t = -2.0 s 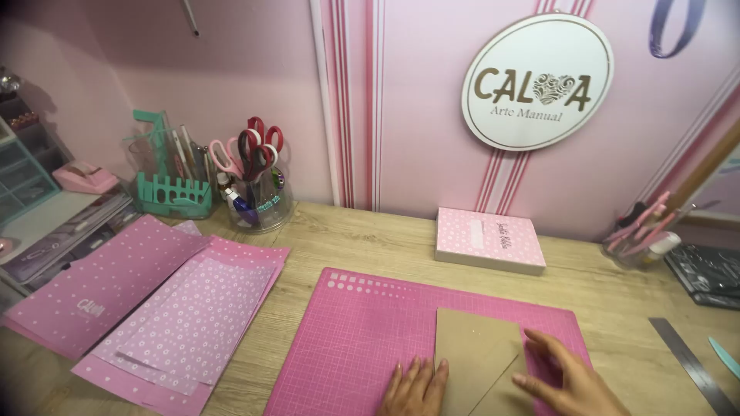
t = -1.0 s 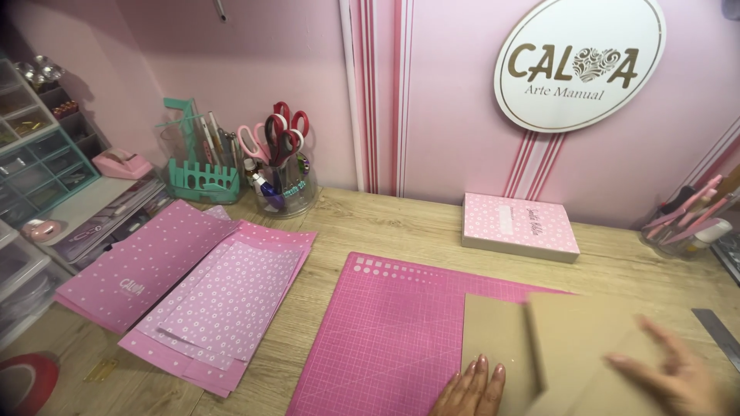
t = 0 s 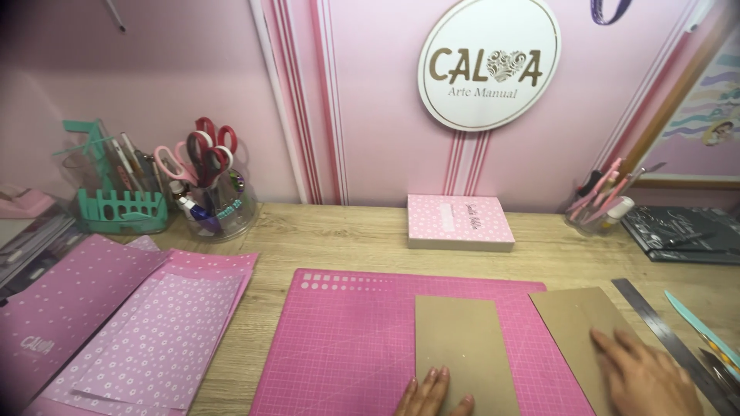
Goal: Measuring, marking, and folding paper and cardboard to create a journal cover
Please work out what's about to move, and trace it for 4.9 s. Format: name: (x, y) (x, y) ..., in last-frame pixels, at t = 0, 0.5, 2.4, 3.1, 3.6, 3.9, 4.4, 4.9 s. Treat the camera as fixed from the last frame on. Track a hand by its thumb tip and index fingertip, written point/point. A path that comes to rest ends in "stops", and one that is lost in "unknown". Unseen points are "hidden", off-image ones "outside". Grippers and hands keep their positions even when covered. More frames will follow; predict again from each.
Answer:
brown cardboard sheet: (595, 352) (628, 346) hidden hidden hidden hidden hidden hidden
brown cardboard sheet: (465, 361) (482, 364) hidden hidden hidden hidden hidden hidden
pink lettered paper with white back: hidden hidden (194, 339) (177, 344) (182, 350) (196, 330) stops
lilac floral paper sheets: (150, 341) (150, 341) (119, 343) (95, 344) (107, 342) (114, 343) (117, 343) (114, 349)
left hand: outside/(471, 395) outside/(467, 353) (174, 324)/(194, 282) (161, 332)/(170, 277) (165, 333)/(201, 281) (191, 334)/(202, 296) (192, 334)/(198, 294) (195, 328)/(191, 291)
right hand: (602, 360)/(595, 330) (586, 348)/(591, 332) (448, 331)/(432, 306) (230, 277)/(239, 271) (284, 270)/(281, 263) (255, 283)/(260, 279) (232, 298)/(246, 274) (222, 296)/(244, 275)

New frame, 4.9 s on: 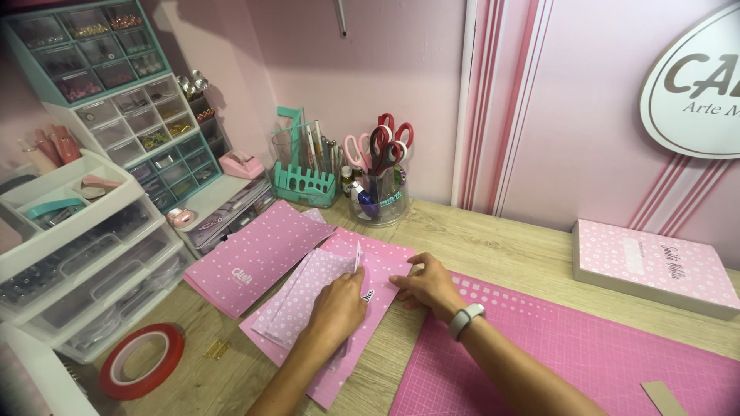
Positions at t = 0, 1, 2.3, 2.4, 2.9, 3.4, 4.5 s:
narrow cardboard strip: (665, 401) (665, 401) outside outside (687, 394) hidden hidden
pink lettered paper with white back: (368, 305) (391, 331) (618, 369) (615, 370) (633, 365) (663, 308) outside
lilac floral paper sheets: (303, 298) (299, 302) (323, 295) stops
left hand: (359, 300)/(359, 266) (356, 305)/(361, 305) (601, 344)/(586, 326) (601, 344)/(586, 328) (612, 328)/(603, 320) (638, 277)/(582, 258) (679, 191)/(666, 165)
right hand: (390, 279)/(406, 264) (430, 296)/(445, 262) outside outside outside outside outside

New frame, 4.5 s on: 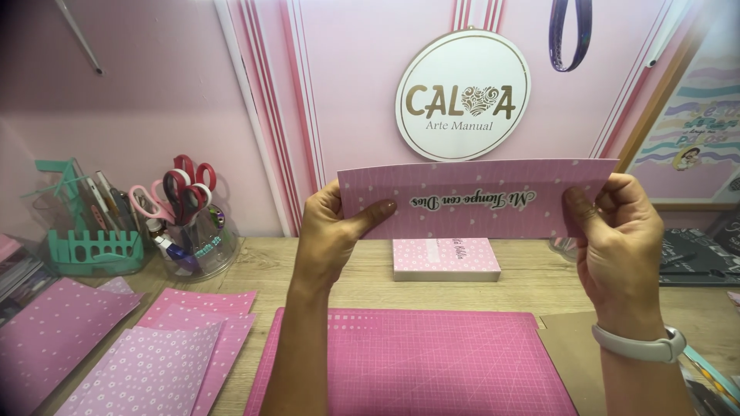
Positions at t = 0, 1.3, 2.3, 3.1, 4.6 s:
pink lettered paper with white back: (474, 200) (468, 190) (477, 182) (486, 180) (477, 183)
left hand: (392, 207)/(384, 185) (381, 189)/(367, 175) stops
right hand: (571, 193)/(586, 179) (566, 195)/(580, 185) (570, 194)/(589, 181) (581, 189)/(601, 182) (571, 193)/(587, 181)

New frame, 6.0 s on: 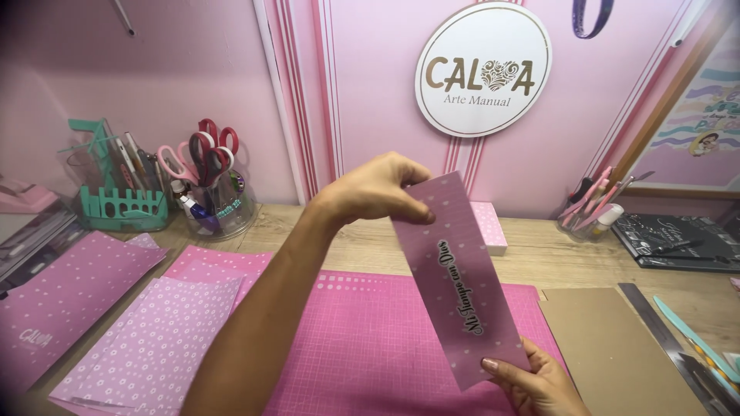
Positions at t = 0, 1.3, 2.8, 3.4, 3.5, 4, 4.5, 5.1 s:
pink lettered paper with white back: (459, 283) (416, 382) stops
yellow embossing stylus: (708, 359) (708, 359) (708, 359) (708, 359) (708, 359) (614, 329) (524, 300) (383, 344)
left hand: (426, 220)/(431, 215) (348, 376)/(358, 378) (363, 370)/(370, 360) (455, 395)/(463, 381) (453, 395)/(464, 381) outside/(458, 384) (481, 404)/(470, 380) (472, 382)/(474, 387)
right hand: (489, 368)/(491, 333) (523, 409)/(497, 395) (494, 392)/(488, 376) (487, 391)/(480, 376) (494, 397)/(484, 373) (692, 343)/(703, 342) (510, 304)/(516, 295) (362, 358)/(354, 363)

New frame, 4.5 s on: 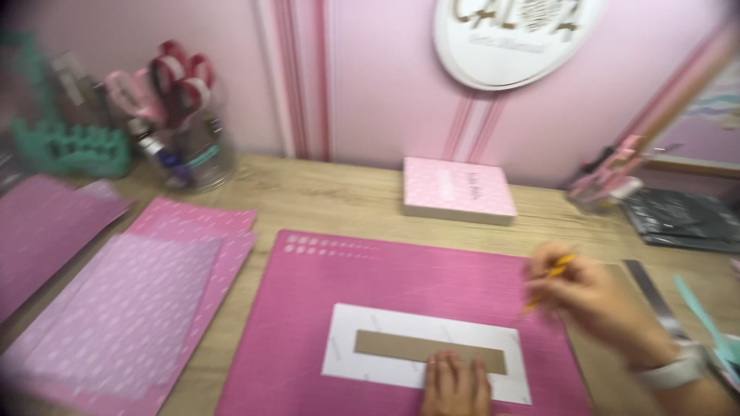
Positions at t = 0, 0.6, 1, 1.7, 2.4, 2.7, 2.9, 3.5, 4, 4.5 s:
yellow embossing stylus: (548, 283) (393, 327) (389, 326) (443, 330) (384, 293) (367, 298) (365, 302) (371, 292) (388, 306) (461, 325)
left hand: (488, 385)/(476, 359) (481, 363)/(481, 367) (477, 359)/(475, 362) (479, 379)/(481, 364) (477, 357)/(474, 362) (476, 370)/(478, 375) (471, 366)/(473, 357) (465, 362)/(471, 348) (462, 359)/(470, 350) (457, 350)/(463, 345)
right hand: (531, 286)/(539, 276) (369, 342)/(360, 347) (364, 347)/(353, 345) (433, 351)/(428, 355) (367, 311)/(372, 304) (345, 321)/(354, 337) (343, 326)/(352, 340) (351, 308)/(356, 318) (357, 324)/(366, 327) (424, 340)/(430, 341)

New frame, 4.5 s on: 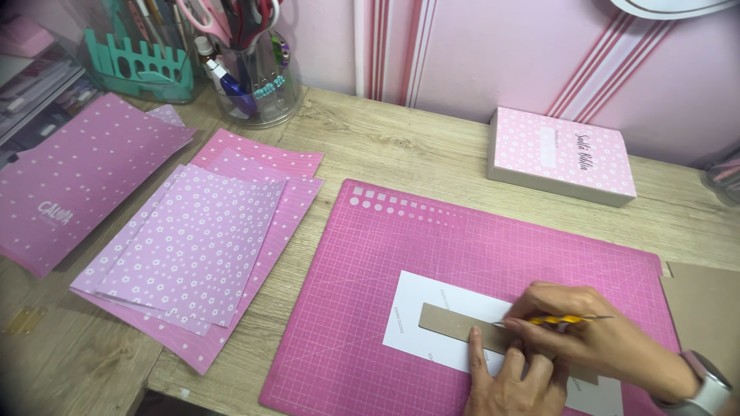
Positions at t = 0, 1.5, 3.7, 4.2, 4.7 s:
narrow cardboard strip: (502, 340) (528, 311) (553, 287) stops
pink lettered paper with white back: (499, 343) (568, 357) hidden hidden (541, 332)
yellow embossing stylus: (555, 320) (676, 338) stops
left hand: (550, 350)/(556, 345) (416, 323)/(423, 267) unknown
right hand: (511, 332)/(515, 332) (564, 346)/(573, 319) outside outside unknown

